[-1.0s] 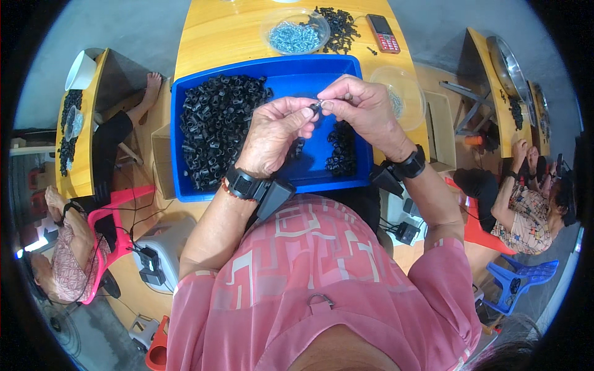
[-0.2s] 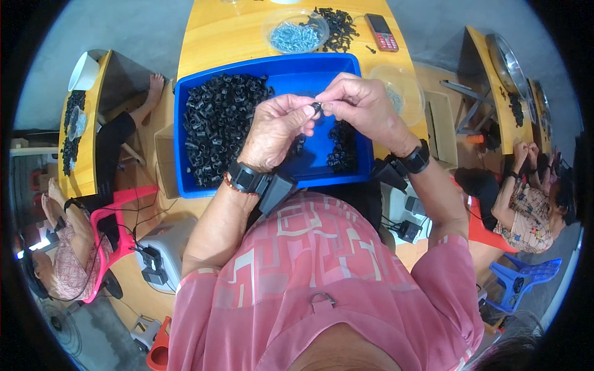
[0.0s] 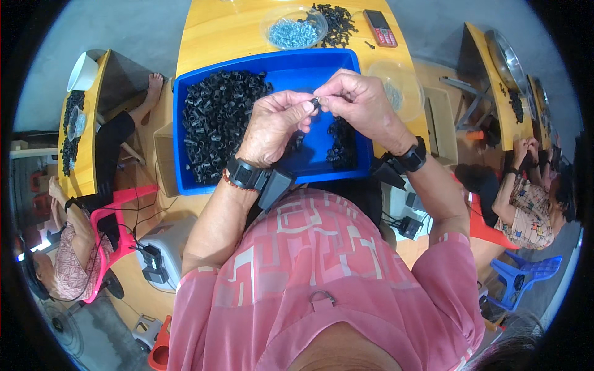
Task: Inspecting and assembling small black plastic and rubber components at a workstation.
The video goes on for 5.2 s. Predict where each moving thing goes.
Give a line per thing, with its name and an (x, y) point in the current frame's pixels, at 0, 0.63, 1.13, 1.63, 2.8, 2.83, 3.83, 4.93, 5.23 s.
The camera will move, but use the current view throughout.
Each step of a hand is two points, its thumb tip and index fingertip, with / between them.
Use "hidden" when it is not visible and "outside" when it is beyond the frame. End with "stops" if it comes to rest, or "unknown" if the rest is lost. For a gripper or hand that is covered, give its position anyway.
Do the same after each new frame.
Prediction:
small black plastic clip: (315, 103) (298, 93) (302, 94) (304, 96) (309, 98) (310, 98) (309, 97) (308, 99) (309, 102)
left hand: (308, 105)/(312, 101) (291, 92)/(298, 87) (295, 94)/(303, 89) (298, 95)/(303, 93) (305, 98)/(305, 95) stops
right hand: (324, 100)/(320, 98) (333, 127)/(332, 123) (325, 112)/(318, 104) (311, 84)/(306, 81) (317, 90)/(313, 88) (317, 91)/(313, 88) (317, 93)/(314, 90) (304, 116)/(318, 101) (305, 116)/(318, 105)

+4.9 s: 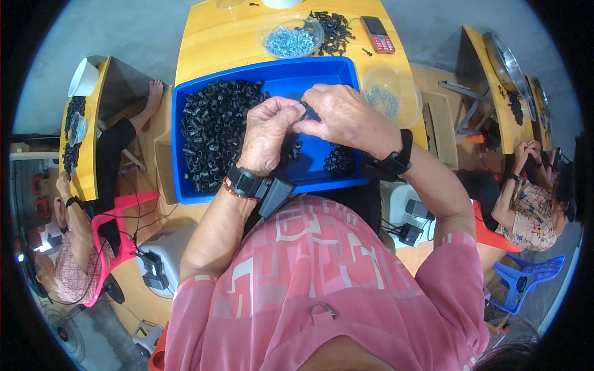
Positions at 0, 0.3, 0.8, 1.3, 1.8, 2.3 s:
right hand: (301, 125)/(315, 109) (302, 125)/(315, 113) (304, 126)/(316, 107) (310, 124)/(313, 106) (318, 105)/(309, 97) (322, 106)/(313, 103)

